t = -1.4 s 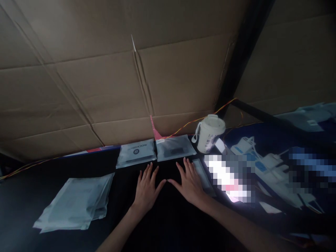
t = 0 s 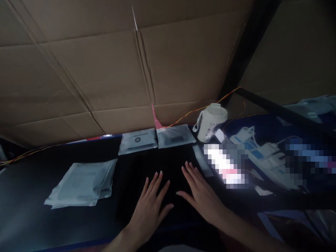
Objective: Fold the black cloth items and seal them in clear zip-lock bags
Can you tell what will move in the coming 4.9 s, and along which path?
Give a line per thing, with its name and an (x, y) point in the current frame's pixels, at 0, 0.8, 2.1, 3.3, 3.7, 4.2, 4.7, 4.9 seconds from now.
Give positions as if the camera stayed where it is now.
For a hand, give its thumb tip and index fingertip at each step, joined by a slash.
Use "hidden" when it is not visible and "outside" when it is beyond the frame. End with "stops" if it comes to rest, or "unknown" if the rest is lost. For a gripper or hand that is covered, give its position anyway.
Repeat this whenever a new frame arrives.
black cloth item: (162, 183) (162, 184) (159, 187) (166, 191) (165, 191) stops
left hand: (171, 204)/(172, 182) (168, 217)/(172, 193) (159, 178)/(157, 162) (171, 229)/(170, 201) (162, 233)/(163, 205) (117, 189)/(120, 185) (119, 191)/(122, 180) (125, 190)/(123, 180)
right hand: (179, 193)/(181, 168) (181, 209)/(181, 181) (165, 164)/(171, 150) (151, 173)/(152, 157) (152, 178)/(153, 159) (139, 164)/(132, 164) (134, 168)/(136, 164) (133, 166)/(135, 162)

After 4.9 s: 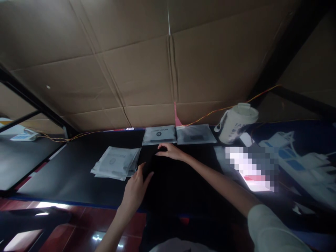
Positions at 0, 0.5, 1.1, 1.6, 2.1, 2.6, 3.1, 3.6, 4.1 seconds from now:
left hand: (148, 173)/(146, 164) (143, 177)/(142, 176) (148, 173)/(144, 166) (149, 173)/(146, 168) (146, 187)/(143, 173) (144, 185)/(143, 171) (146, 172)/(143, 167) (144, 176)/(143, 164) (144, 169)/(142, 166)
right hand: (155, 155)/(157, 151) (156, 160)/(156, 157) (155, 152)/(154, 149) (157, 162)/(155, 154) (163, 155)/(158, 153) (161, 161)/(157, 155) (157, 155)/(156, 152) (159, 149)/(158, 148) (159, 150)/(157, 149)

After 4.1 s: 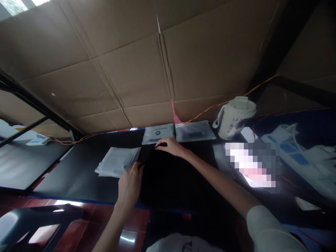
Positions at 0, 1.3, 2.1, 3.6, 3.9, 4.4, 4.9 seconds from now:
black cloth item: (180, 177) (178, 177) (179, 166) (177, 160) stops
left hand: (142, 167)/(140, 165) (156, 203)/(160, 188) (146, 166)/(147, 167) (172, 165)/(172, 151) (166, 166)/(166, 151) (157, 157)/(151, 145) (145, 163)/(146, 160)
right hand: (156, 149)/(154, 148) (216, 218)/(213, 202) (228, 164)/(229, 157) (190, 160)/(198, 147) stops

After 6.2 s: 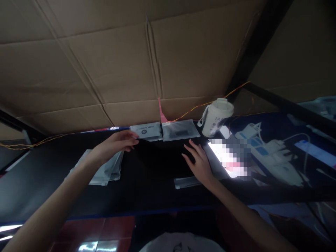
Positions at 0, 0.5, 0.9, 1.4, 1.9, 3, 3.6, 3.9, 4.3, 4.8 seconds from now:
black cloth item: (166, 158) (186, 164) (184, 159) (184, 159) (180, 159) (169, 164) (169, 165) (168, 166) (177, 155) (184, 164)
clear zip-lock bag with logo: (187, 180) (187, 180) (187, 180) (187, 180) (193, 177) (194, 163) (194, 163) (194, 163) (194, 163) (182, 168)
left hand: (140, 143)/(139, 139) (198, 146)/(200, 146) (187, 174)/(191, 162) (185, 175)/(190, 162) (186, 173)/(190, 162) (171, 156)/(178, 153) (169, 169)/(173, 155) (168, 170)/(168, 153) (158, 165)/(159, 158) (171, 189)/(171, 178)
right hand: (185, 156)/(184, 146) (199, 149)/(196, 153) (199, 154)/(200, 155) (208, 165)/(213, 170) (205, 161)/(210, 164) (172, 180)/(164, 177) (172, 166)/(178, 164) (165, 164)/(163, 160) (180, 153)/(181, 146) (196, 174)/(187, 166)

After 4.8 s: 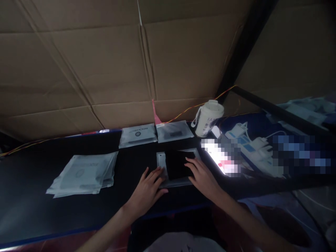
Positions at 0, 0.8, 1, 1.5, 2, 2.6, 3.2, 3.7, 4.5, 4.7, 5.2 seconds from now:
black cloth item: (180, 165) (176, 168) (153, 160) (179, 202) (176, 199) (176, 198) (174, 184) (176, 181) (178, 188) (183, 192) (181, 180)
clear zip-lock bag with logo: (178, 169) (176, 176) (174, 175) (169, 175) (167, 172) (170, 173) (176, 175) (176, 178) (176, 188) (182, 192) (179, 181)
left hand: (168, 191)/(168, 180) (165, 174)/(176, 161) (154, 166)/(154, 160) (169, 209)/(179, 200) (174, 213)/(185, 210) (159, 203)/(181, 192) (165, 191)/(177, 186) (178, 187)/(185, 182) (157, 174)/(159, 172) (160, 170)/(163, 173) (164, 174)/(165, 180)
right hand: (192, 174)/(183, 167) (195, 174)/(194, 168) (180, 192)/(178, 183) (182, 189)/(169, 185) (179, 172)/(171, 170) (195, 185)/(186, 175) (172, 184)/(164, 181) (175, 190)/(163, 184) (160, 172)/(156, 167) (156, 162)/(156, 165) (156, 153)/(157, 158)

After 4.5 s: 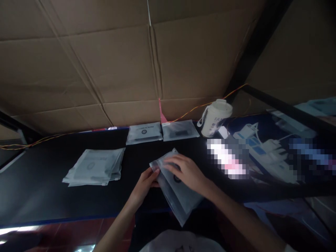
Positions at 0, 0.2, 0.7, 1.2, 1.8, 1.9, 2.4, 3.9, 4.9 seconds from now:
black cloth item: (182, 185) (187, 189) (185, 178) (172, 172) (173, 175) (172, 174) (171, 175) (146, 129) (146, 131)
clear zip-lock bag with logo: (180, 185) (185, 189) (183, 178) (170, 173) (172, 175) (171, 175) (171, 176) (146, 130) (146, 131)
left hand: (162, 170)/(164, 169) (165, 166)/(167, 170) (168, 171)/(169, 177) (190, 201)/(194, 212) (174, 172)/(177, 160) (175, 173)/(178, 160) (175, 174)/(176, 160) (142, 129)/(148, 123) (149, 136)/(149, 128)
right hand: (165, 168)/(161, 164) (161, 159)/(160, 162) (161, 151)/(162, 155) (146, 161)/(147, 163) (176, 180)/(179, 164) (176, 179)/(178, 163) (177, 179)/(178, 163) (198, 175)/(198, 168) (198, 175)/(198, 168)

